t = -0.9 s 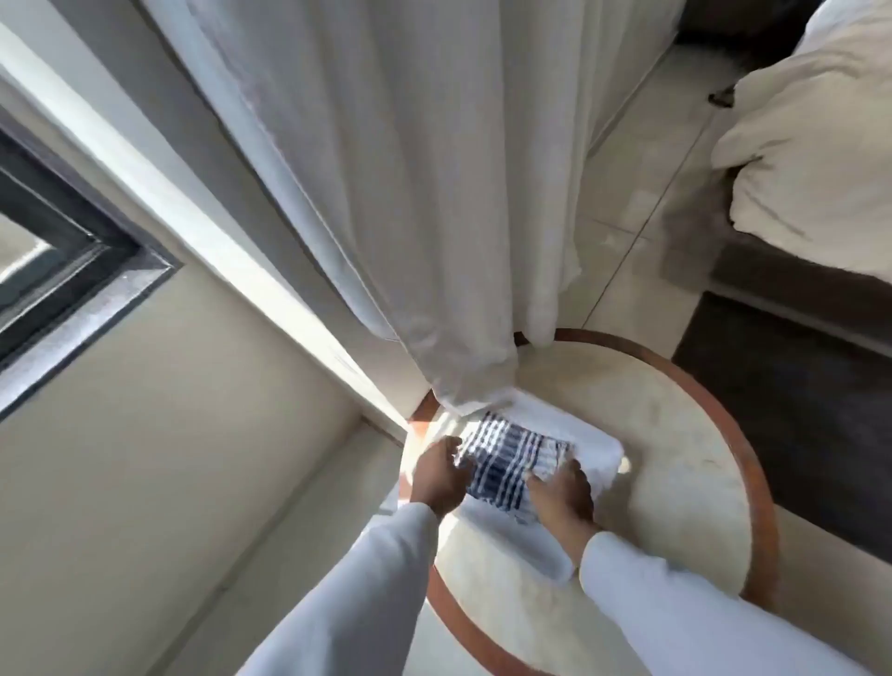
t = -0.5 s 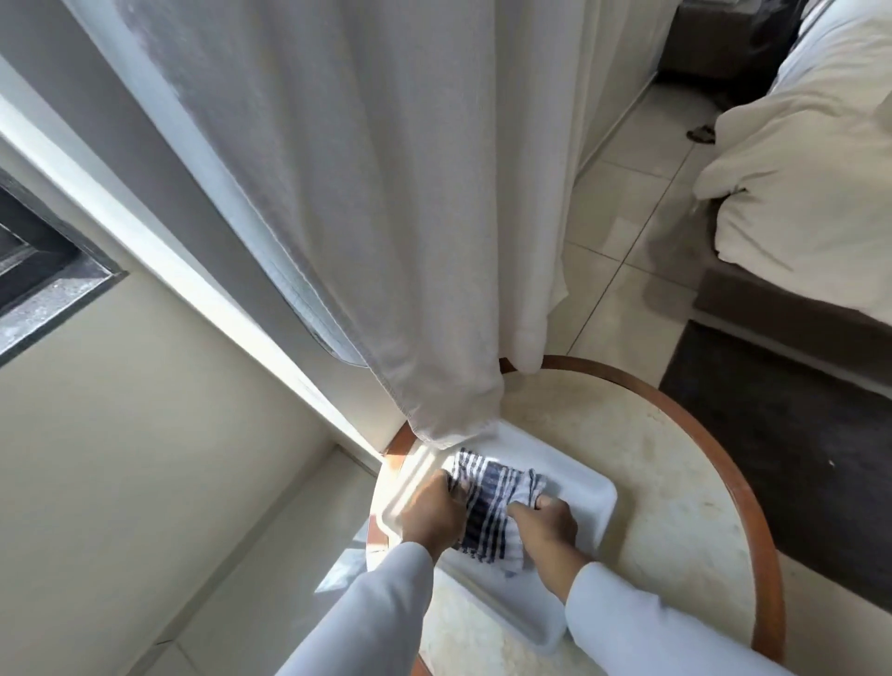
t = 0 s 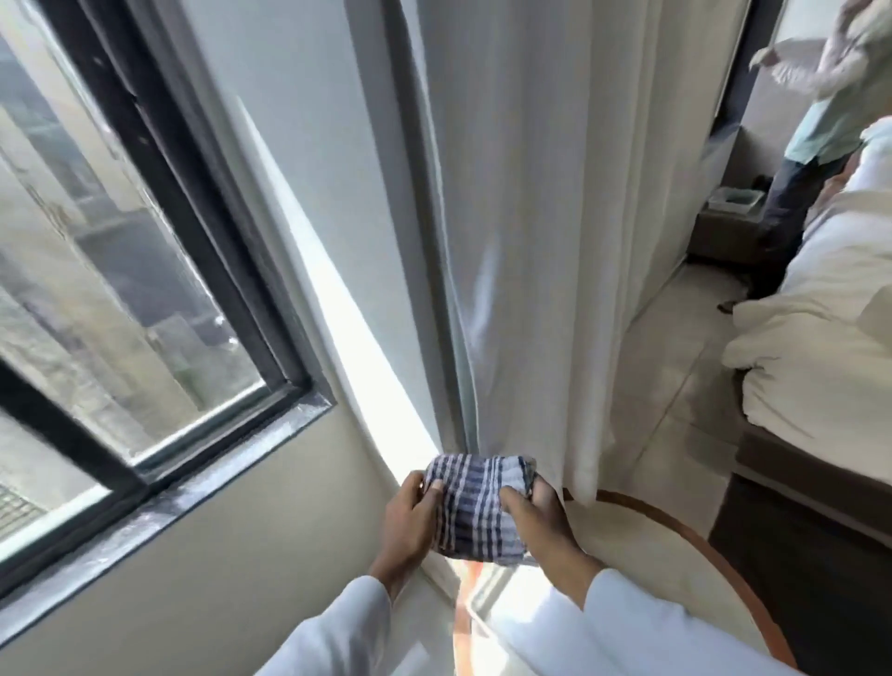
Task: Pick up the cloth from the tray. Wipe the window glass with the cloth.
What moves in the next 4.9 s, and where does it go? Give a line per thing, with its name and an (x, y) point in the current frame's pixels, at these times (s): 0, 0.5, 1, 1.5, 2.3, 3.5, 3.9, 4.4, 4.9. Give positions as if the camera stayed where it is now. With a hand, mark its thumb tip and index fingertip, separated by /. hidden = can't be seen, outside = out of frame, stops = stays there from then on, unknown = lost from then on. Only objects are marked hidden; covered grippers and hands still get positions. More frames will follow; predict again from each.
blue and white checkered cloth: (479, 507) outside outside outside outside outside outside outside outside
left hand: (436, 487)/(442, 493) outside unknown
right hand: (502, 497)/(502, 500) outside outside outside outside outside outside outside outside

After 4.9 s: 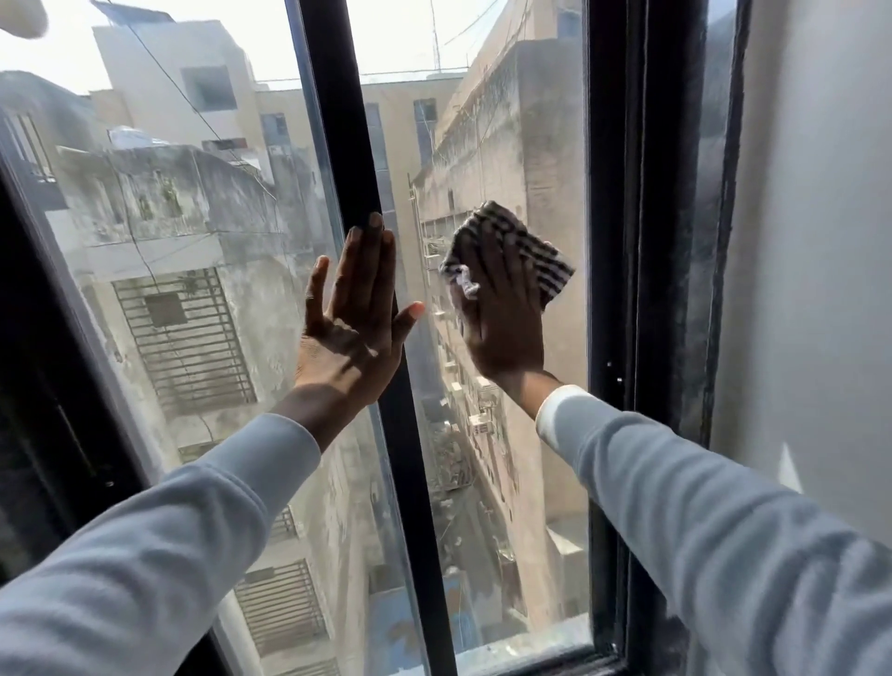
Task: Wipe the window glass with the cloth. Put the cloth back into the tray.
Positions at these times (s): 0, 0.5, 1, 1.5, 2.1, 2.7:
blue and white checkered cloth: (507, 252) (548, 250) (490, 297) (513, 285) outside outside
left hand: (409, 300)/(379, 232) (414, 304)/(379, 231) (421, 299)/(385, 228) (381, 168)/(431, 245) outside outside
right hand: (463, 282)/(476, 232) (505, 248)/(537, 218) (471, 276)/(451, 273) (596, 156)/(493, 187) outside outside

